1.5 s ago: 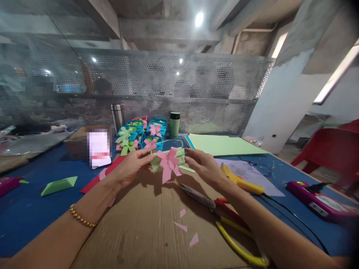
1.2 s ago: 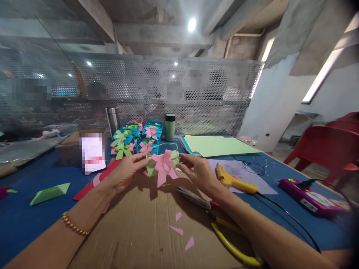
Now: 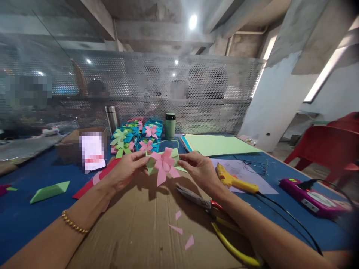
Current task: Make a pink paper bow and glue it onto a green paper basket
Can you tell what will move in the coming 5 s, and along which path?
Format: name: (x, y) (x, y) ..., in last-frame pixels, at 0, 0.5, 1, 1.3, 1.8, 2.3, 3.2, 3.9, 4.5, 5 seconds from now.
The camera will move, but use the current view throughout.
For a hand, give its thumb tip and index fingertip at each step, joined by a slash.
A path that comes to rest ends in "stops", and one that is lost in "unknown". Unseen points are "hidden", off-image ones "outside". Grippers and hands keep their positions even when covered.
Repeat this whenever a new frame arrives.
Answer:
green paper basket with pink bow: (164, 163) (162, 162) (166, 168) (168, 168) (170, 165) (169, 165) (170, 166) stops
left hand: (155, 157)/(155, 158) (153, 157)/(153, 161) (156, 162)/(160, 161) (155, 164)/(160, 156) (151, 163)/(157, 156) (152, 162)/(159, 156) (156, 161)/(162, 162) (158, 160)/(162, 158) stops
right hand: (179, 162)/(175, 160) (179, 161)/(175, 160) (176, 159)/(173, 151) (176, 159)/(174, 159) (180, 158)/(177, 155) (180, 158)/(177, 154) (179, 158)/(177, 156) (178, 159)/(176, 157) (180, 157)/(177, 161) (177, 159)/(178, 162)

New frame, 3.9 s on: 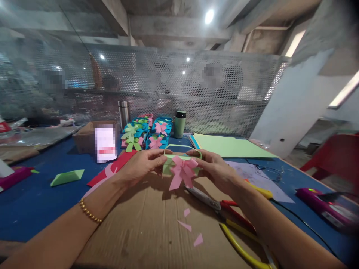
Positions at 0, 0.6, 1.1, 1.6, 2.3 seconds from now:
green paper basket with pink bow: (181, 166) (180, 166) (181, 166) (176, 163) (173, 160)
left hand: (169, 157)/(173, 155) (169, 157)/(171, 154) (170, 157)/(172, 153) (168, 156)/(166, 162) (164, 152)/(164, 156)

